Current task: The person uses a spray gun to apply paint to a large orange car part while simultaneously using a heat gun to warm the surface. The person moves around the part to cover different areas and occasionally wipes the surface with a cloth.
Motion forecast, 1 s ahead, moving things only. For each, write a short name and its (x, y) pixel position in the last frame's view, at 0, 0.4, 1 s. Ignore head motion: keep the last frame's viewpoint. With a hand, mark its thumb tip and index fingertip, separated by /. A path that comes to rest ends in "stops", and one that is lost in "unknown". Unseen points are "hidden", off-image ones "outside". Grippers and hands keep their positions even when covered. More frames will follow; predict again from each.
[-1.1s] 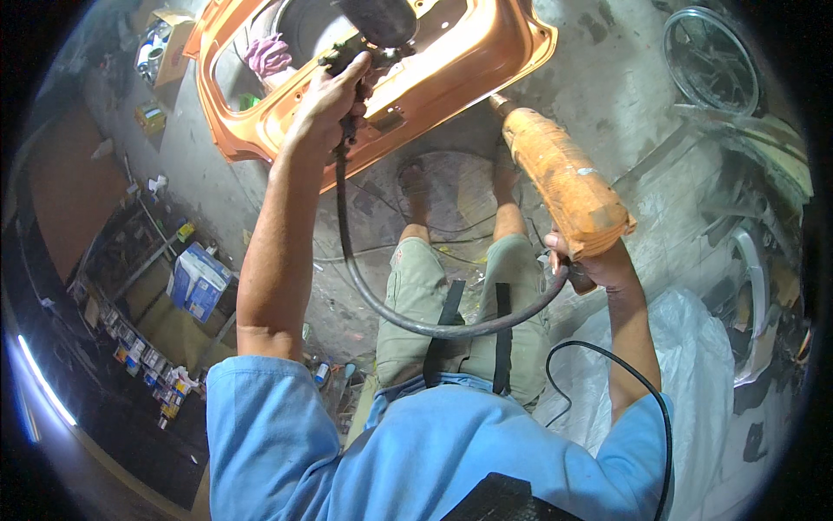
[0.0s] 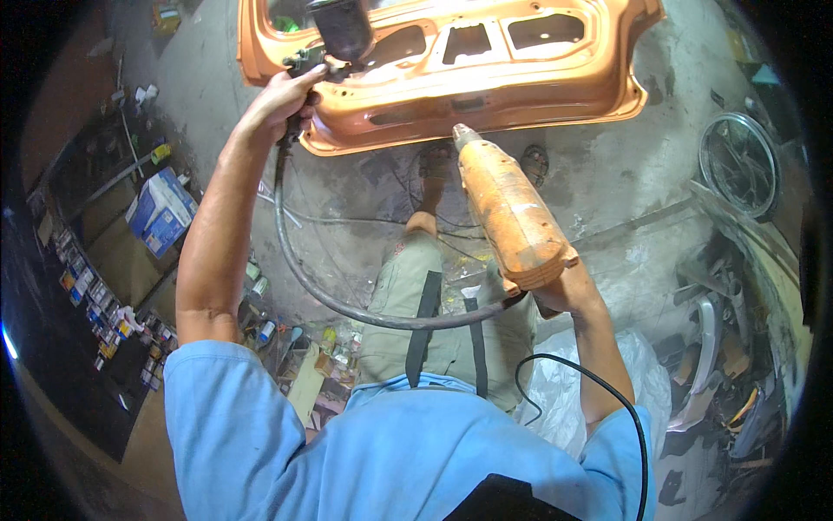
paint spray gun with black cup: (331, 47) (566, 7) (331, 50)
orange heat gun: (512, 211) (639, 226) (461, 212)
dark gray air hose: (349, 311) (500, 283) (309, 290)
left hand: (327, 66)/(322, 86) (570, 12)/(560, 31) (319, 57)/(310, 84)
right hand: (512, 284)/(512, 244) (616, 285)/(621, 271) (479, 267)/(473, 233)

